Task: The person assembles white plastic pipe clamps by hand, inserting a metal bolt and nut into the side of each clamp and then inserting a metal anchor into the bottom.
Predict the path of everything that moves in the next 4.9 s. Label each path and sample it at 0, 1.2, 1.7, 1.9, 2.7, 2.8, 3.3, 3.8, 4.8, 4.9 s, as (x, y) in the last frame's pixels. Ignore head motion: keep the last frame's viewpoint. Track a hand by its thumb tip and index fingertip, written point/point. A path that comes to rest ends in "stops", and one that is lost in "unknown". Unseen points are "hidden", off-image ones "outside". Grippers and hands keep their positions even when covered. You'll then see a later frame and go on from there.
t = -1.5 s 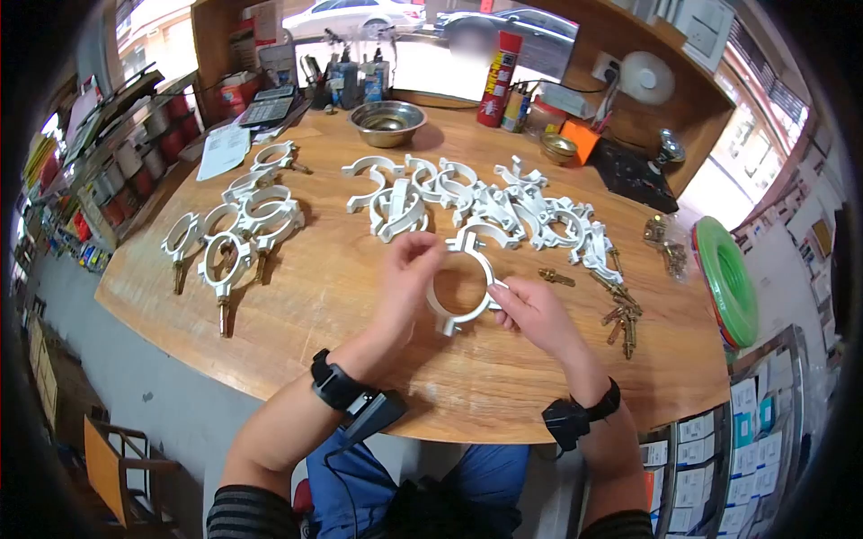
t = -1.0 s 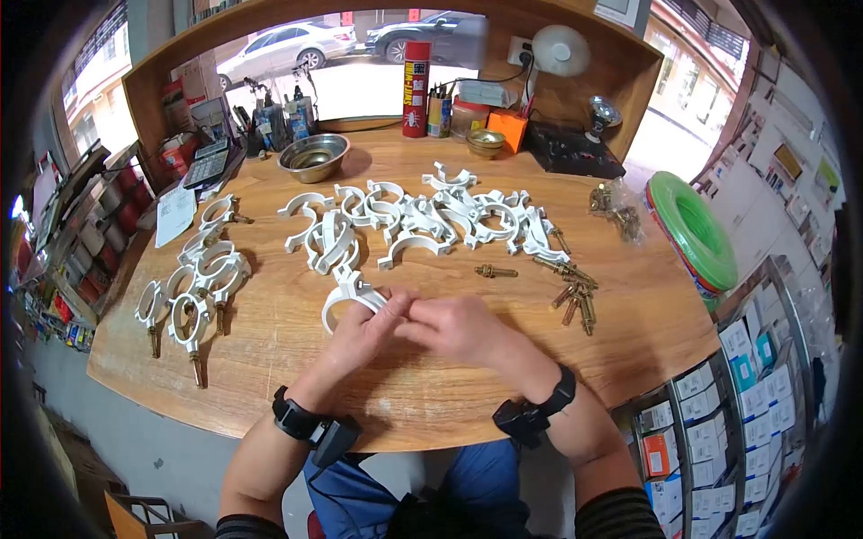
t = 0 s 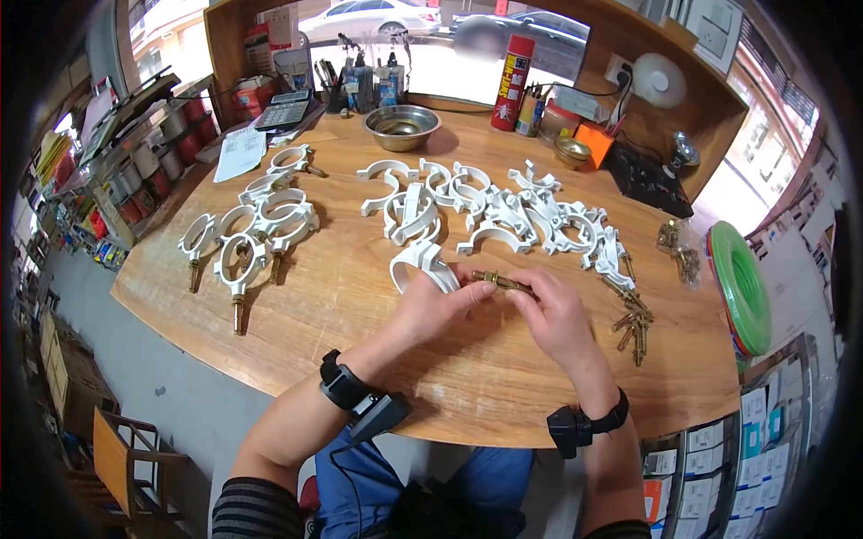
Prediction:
white ring pipe clamp: (422, 271) (420, 287) (434, 279) (435, 284) (423, 286) stops
left hand: (489, 285)/(487, 286) (456, 245)/(476, 259) (459, 252)/(480, 260) (463, 261)/(480, 272) (461, 269)/(470, 279) (462, 271)/(470, 283) stops

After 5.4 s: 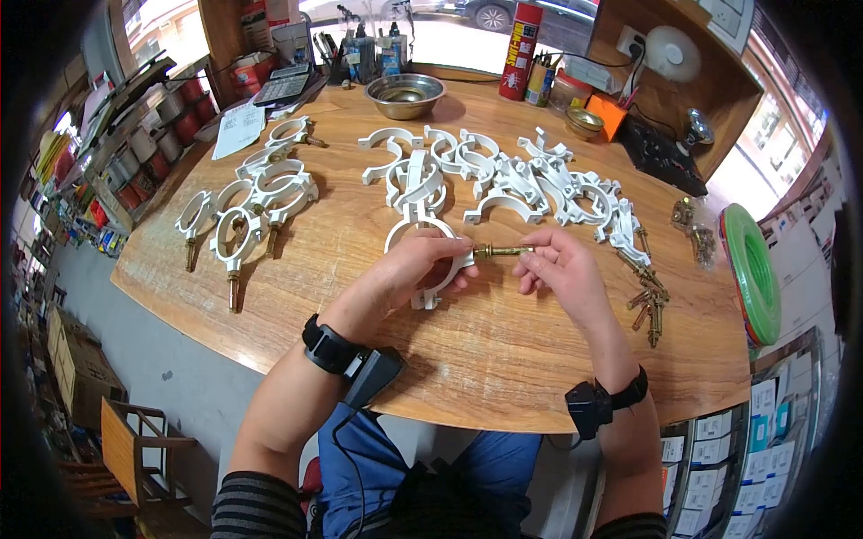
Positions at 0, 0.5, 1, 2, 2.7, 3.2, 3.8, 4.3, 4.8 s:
right hand: (528, 253)/(522, 248) (528, 246)/(526, 264) (523, 258)/(519, 254) (522, 255)/(527, 282) (527, 252)/(526, 266) (524, 260)/(526, 275) (522, 260)/(527, 271) (520, 264)/(526, 266) (521, 262)/(530, 262)

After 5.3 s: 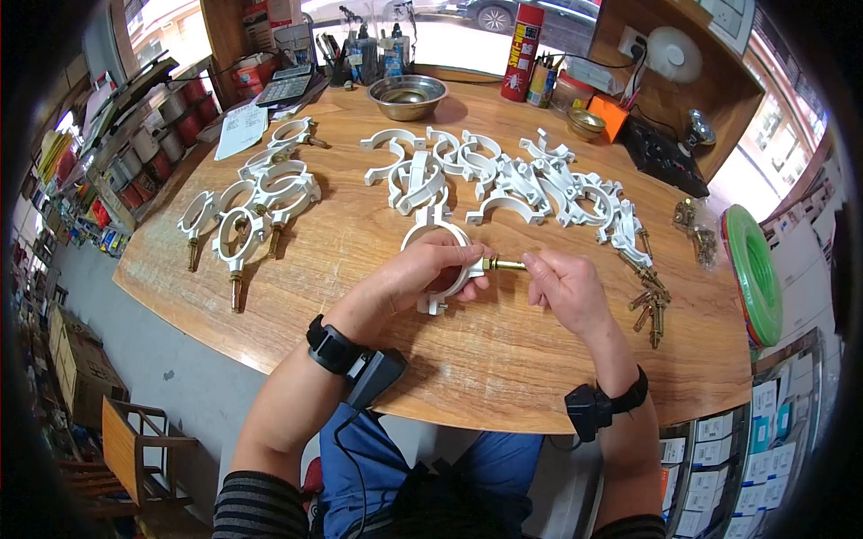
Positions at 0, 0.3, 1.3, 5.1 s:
white ring pipe clamp: (437, 260) (435, 257) (471, 248) (281, 178)
brass anchor bolt: (508, 264) (507, 258) (552, 241) (262, 202)
right hand: (525, 262)/(534, 285) (526, 259)/(533, 264) (570, 230)/(567, 258) unknown

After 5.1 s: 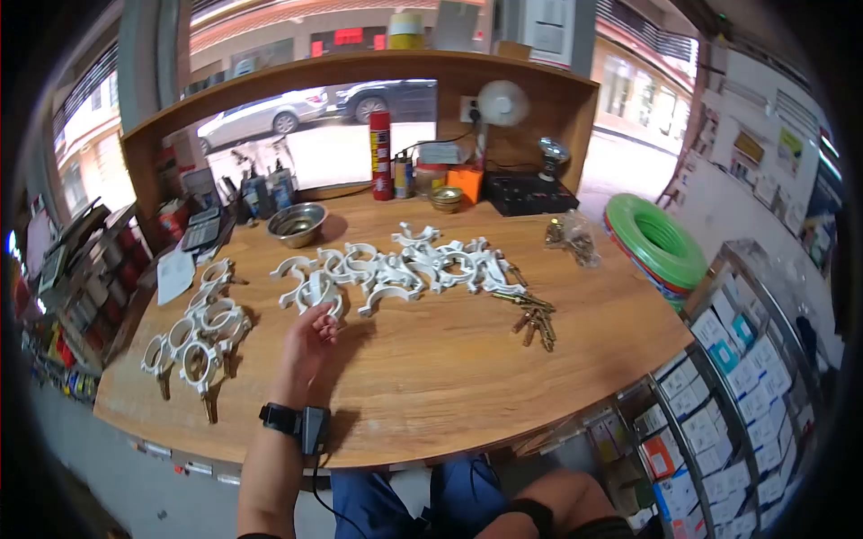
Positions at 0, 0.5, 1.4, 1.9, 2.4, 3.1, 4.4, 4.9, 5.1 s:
white half clamp piece: hidden hidden hidden hidden (333, 315) (374, 335) stops

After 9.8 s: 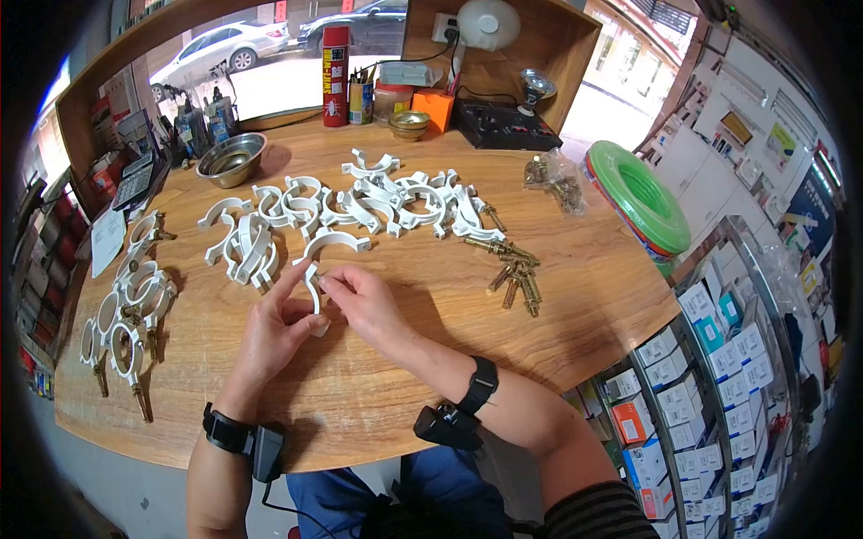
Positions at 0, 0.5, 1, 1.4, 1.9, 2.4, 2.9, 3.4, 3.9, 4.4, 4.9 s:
white half clamp piece: (316, 298) (317, 298) (314, 297) (314, 297) (314, 295) (312, 295) (313, 296) (313, 295) (314, 296) (310, 295) (299, 288)
small metal bolt: (321, 278) (323, 278) (319, 276) (319, 276) (321, 275) (317, 276) (320, 277) (322, 277) (322, 276) (318, 276) (301, 265)
left hand: (322, 321)/(305, 261) (320, 321)/(306, 262) (320, 319)/(304, 262) (321, 319)/(305, 261) (317, 321)/(303, 265) (314, 321)/(302, 262) (315, 321)/(302, 261) (315, 322)/(303, 262) (313, 322)/(302, 260) (315, 322)/(303, 263) (298, 300)/(290, 258)
right hand: (322, 282)/(322, 284) (324, 279)/(324, 286) (322, 278)/(321, 281) (320, 282)/(321, 284) (326, 278)/(320, 288) (324, 275)/(322, 285) (330, 274)/(322, 284) (322, 284)/(328, 276) (323, 283)/(327, 276) (325, 277)/(323, 280) (353, 290)/(357, 283)

